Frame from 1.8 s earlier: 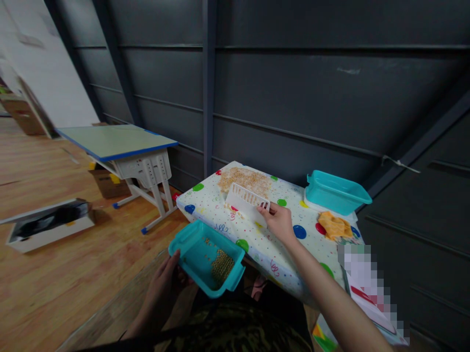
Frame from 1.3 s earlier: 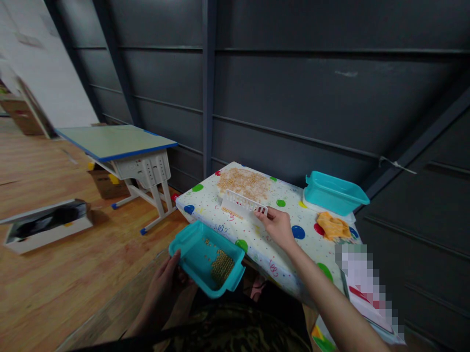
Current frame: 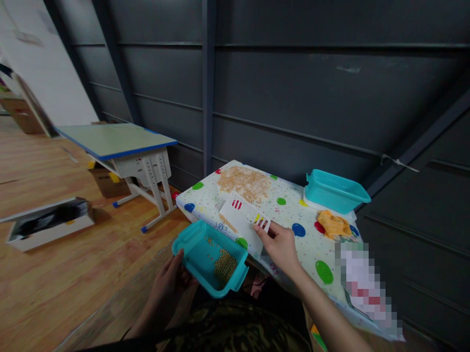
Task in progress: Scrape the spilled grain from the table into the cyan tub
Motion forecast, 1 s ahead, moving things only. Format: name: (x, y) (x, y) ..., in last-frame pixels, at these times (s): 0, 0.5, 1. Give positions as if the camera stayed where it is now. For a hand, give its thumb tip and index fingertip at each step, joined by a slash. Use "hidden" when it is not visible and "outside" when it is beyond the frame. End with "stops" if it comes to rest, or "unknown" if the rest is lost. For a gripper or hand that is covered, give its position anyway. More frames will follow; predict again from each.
white slotted scraper: (243, 220) (243, 228) (240, 231)
right hand: (256, 224)/(261, 239) (254, 232)/(255, 243) (251, 237)/(250, 248)

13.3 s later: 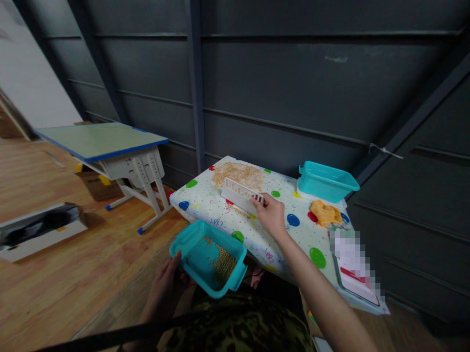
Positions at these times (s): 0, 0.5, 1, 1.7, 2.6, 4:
white slotted scraper: (241, 197) (265, 217) (263, 219) (262, 221) (254, 226) (244, 233)
right hand: (253, 199)/(254, 204) (277, 222)/(276, 220) (278, 225)/(275, 228) (273, 233)/(269, 234) (265, 237)/(263, 247) (254, 246)/(255, 261)

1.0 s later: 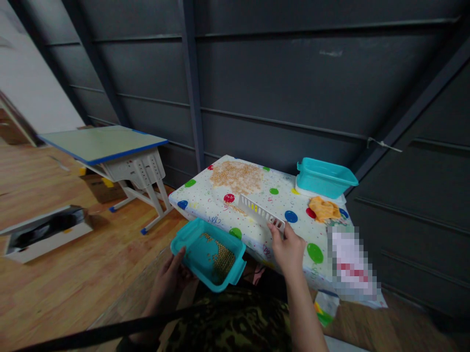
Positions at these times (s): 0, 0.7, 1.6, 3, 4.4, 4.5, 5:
white slotted scraper: (259, 216) (258, 218) (249, 222) (239, 230) (241, 222) (240, 223) (236, 226)
right hand: (273, 222)/(272, 225) (268, 229)/(265, 231) (260, 234)/(259, 243) (248, 242)/(251, 257) (250, 235)/(252, 247) (250, 236)/(251, 249) (246, 240)/(249, 253)

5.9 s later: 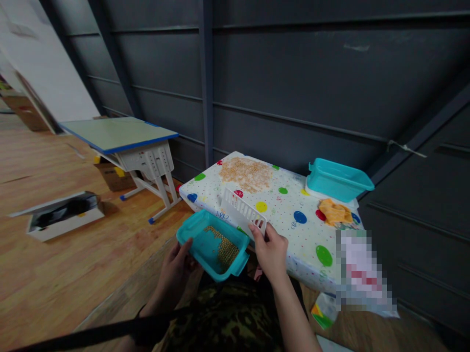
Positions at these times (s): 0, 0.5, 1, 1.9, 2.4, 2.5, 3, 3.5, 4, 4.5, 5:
white slotted scraper: (242, 212) (257, 201) (248, 198) (240, 215) (273, 170) (271, 166) (263, 172) (254, 175) (250, 177) stops
right hand: (252, 224)/(254, 238) (266, 211)/(267, 226) (259, 206)/(265, 220) (253, 224)/(252, 234) (282, 174)/(281, 174) (279, 169)/(279, 171) (270, 176)/(269, 182) (262, 180)/(262, 185) (258, 182)/(260, 188) stops

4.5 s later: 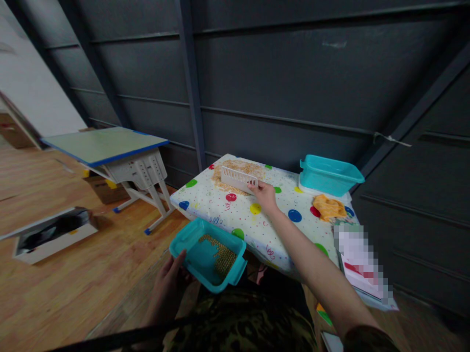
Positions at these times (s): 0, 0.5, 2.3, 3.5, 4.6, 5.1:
cyan plastic tub: (209, 254) (208, 255) hidden (207, 253) (198, 247) (197, 248)
white slotted scraper: (239, 180) (238, 181) (228, 184) (223, 186) (221, 191) (219, 193)
right hand: (248, 184)/(250, 190) (247, 185)/(250, 191) (237, 187)/(239, 194) (232, 191)/(236, 200) (230, 195)/(231, 199) (229, 197)/(232, 202)

